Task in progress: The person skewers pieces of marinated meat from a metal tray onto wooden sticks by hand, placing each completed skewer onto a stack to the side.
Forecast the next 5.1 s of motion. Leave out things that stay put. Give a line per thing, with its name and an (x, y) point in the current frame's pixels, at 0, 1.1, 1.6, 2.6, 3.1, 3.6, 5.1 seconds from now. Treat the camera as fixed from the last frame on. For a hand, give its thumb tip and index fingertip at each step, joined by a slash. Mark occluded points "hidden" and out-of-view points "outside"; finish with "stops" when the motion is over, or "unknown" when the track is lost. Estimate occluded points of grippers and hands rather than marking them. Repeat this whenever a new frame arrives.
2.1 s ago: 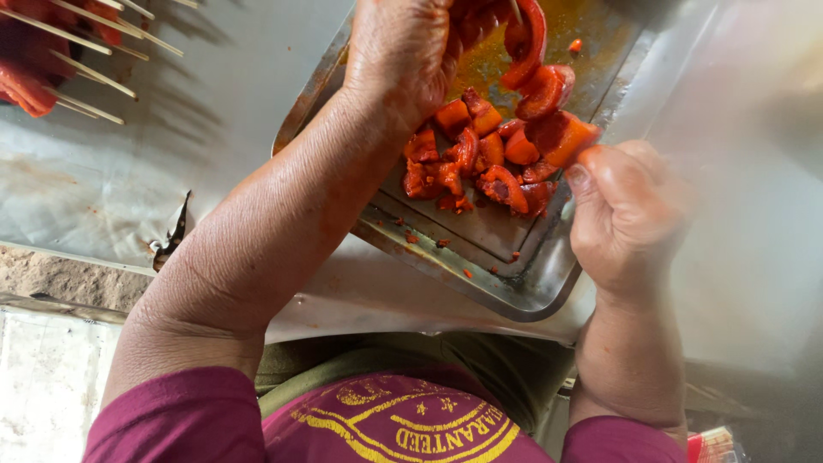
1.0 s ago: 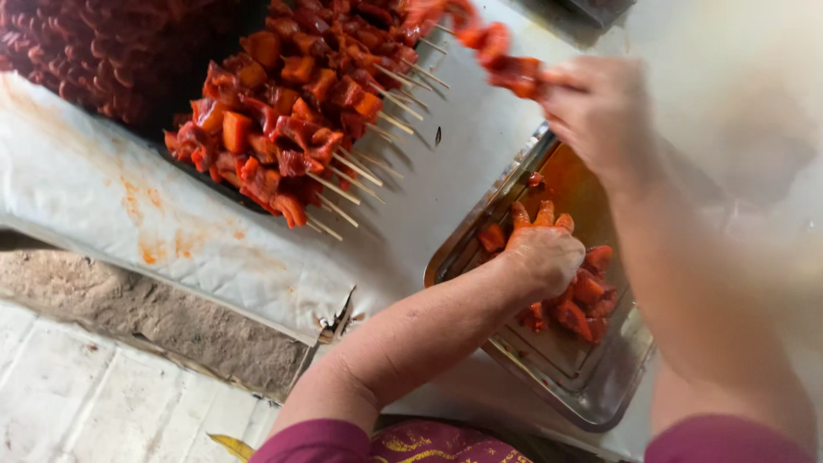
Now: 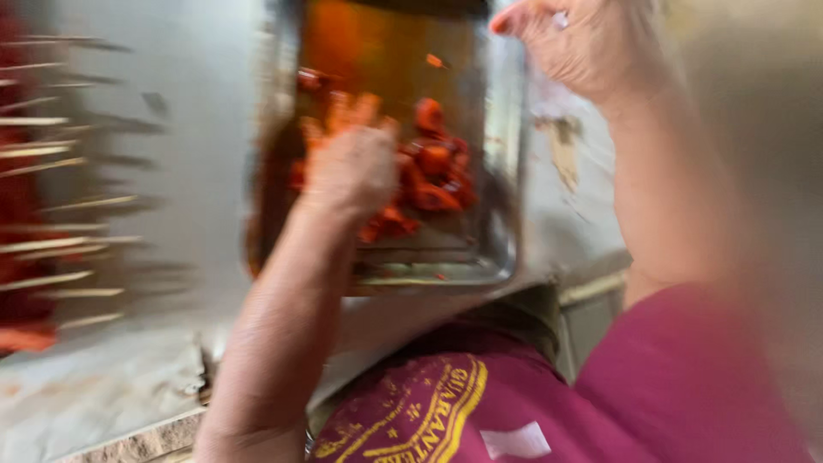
wooden skewer: hidden (554, 222) (562, 175) (437, 130) (444, 136) (463, 144) (447, 125)
marinated meat chunk: hidden hidden hidden (366, 68) (395, 85) (436, 118) (484, 155)
left hand: (399, 157)/(389, 134) (429, 145)/(455, 127) (425, 150)/(432, 139) (341, 39)/(348, 47) (384, 56)/(384, 64) (440, 98)/(446, 105) unknown
right hand: (518, 15)/(526, 33) (567, 257)/(566, 246) (594, 237)/(600, 227) (507, 192)/(500, 188) (499, 188)/(493, 182) (501, 190)/(496, 181) (515, 185)/(517, 188)

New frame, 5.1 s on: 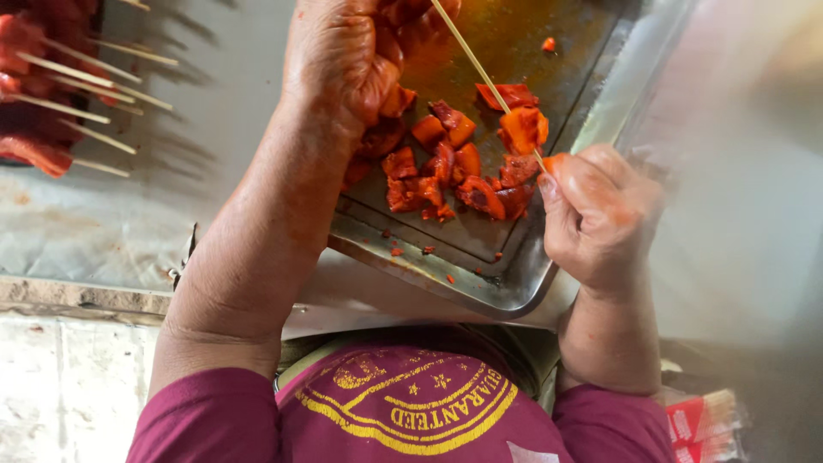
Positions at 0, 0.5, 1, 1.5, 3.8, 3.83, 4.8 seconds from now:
wooden skewer: (489, 82) (482, 82) (487, 87) (515, 93) (485, 84) (485, 84) (486, 92)
marinated meat chunk: hidden hidden hidden (508, 78) (502, 103) (502, 102) (489, 94)
right hand: (552, 172)/(552, 176) (549, 180)/(551, 187) (543, 178)/(544, 179) (551, 166)/(547, 164) (551, 174)/(553, 179) (550, 175)/(553, 179) (531, 175)/(533, 179)

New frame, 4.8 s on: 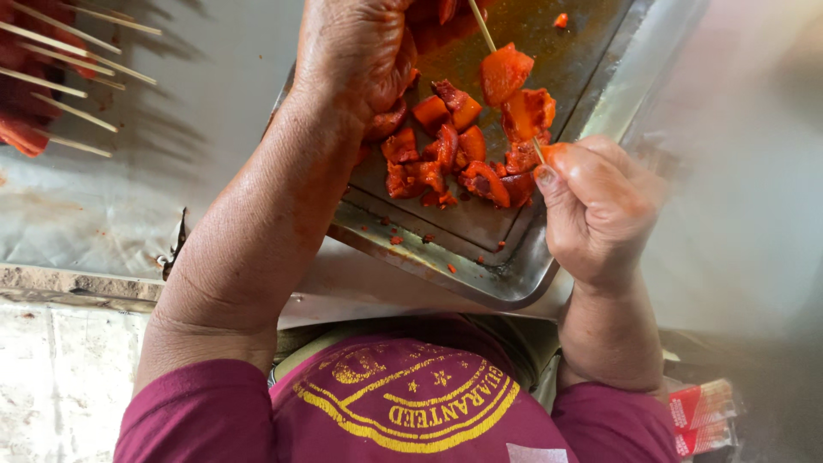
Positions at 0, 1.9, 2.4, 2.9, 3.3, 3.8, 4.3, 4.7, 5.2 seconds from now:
wooden skewer: (502, 71) (518, 82) (517, 78) (515, 69) (507, 63) (507, 13) outside outside hidden
marinated meat chunk: (529, 113) (548, 126) (547, 122) (542, 112) (531, 105) (551, 77) outside hidden hidden
marinated meat chunk: (505, 73) (523, 87) (523, 85) (520, 74) (510, 65) (526, 34) outside hidden hidden
red marinated meat strip: hidden (490, 47) (489, 44) (489, 33) (480, 27) outside outside hidden hidden
right hand: (546, 162)/(548, 165) (571, 166)/(573, 173) (566, 167)/(569, 176) (558, 161)/(566, 164) (553, 152)/(556, 153) (578, 134)/(570, 124) outside outside outside

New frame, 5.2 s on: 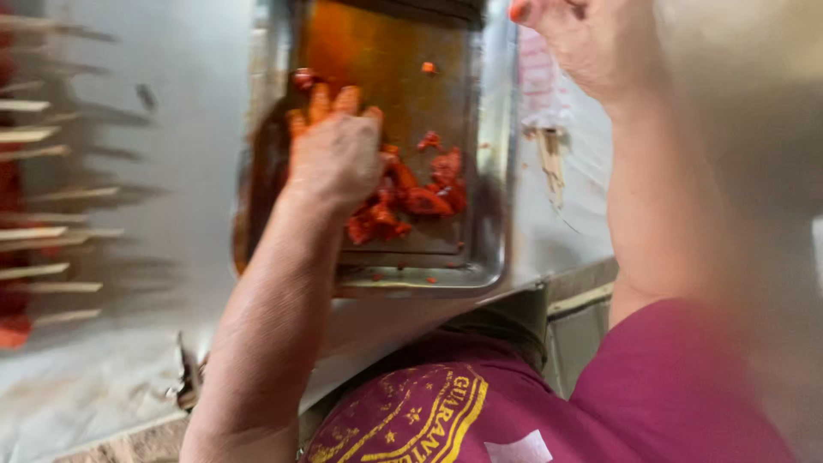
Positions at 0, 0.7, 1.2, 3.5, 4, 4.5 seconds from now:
wooden skewer: hidden hidden (595, 197) (462, 112) (474, 122) (495, 130)
left hand: (389, 156)/(374, 121) (407, 154)/(424, 133) (403, 126)/(409, 122) unknown
right hand: (513, 2)/(512, 9) (561, 177)/(564, 177) (624, 259)/(618, 252) (501, 154)/(498, 155) (515, 152)/(504, 151) (523, 144)/(508, 136)

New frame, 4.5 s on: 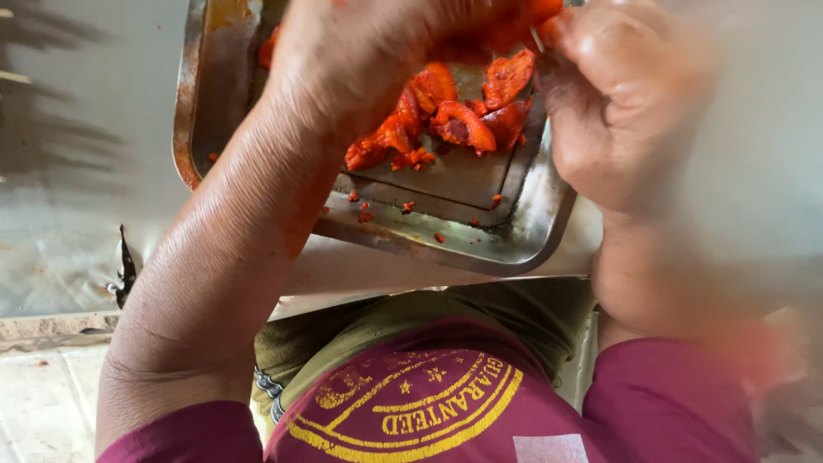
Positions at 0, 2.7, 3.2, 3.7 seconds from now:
wooden skewer: (536, 36) outside outside (463, 8)
marinated meat chunk: (521, 15) (503, 57) (509, 36) (500, 52)
right hand: (579, 62)/(554, 47) (544, 97)/(535, 98) (547, 71)/(531, 67) (540, 91)/(537, 94)

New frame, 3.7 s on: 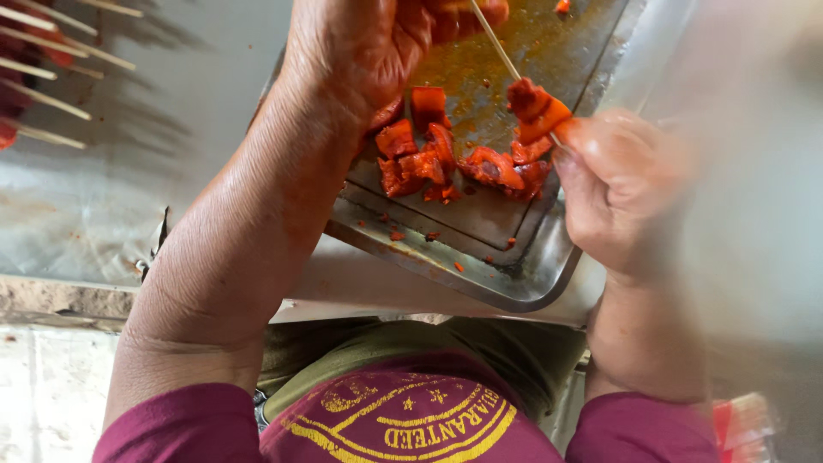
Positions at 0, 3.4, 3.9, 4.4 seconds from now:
wooden skewer: (512, 71) (515, 71) (528, 74) hidden
marinated meat chunk: (538, 111) (543, 112) (539, 92) hidden
marinated meat chunk: (463, 15) (511, 70) (516, 54) hidden
right hand: (567, 148)/(565, 150) (567, 143)/(563, 146) (574, 144)/(567, 139) (682, 114)/(653, 132)

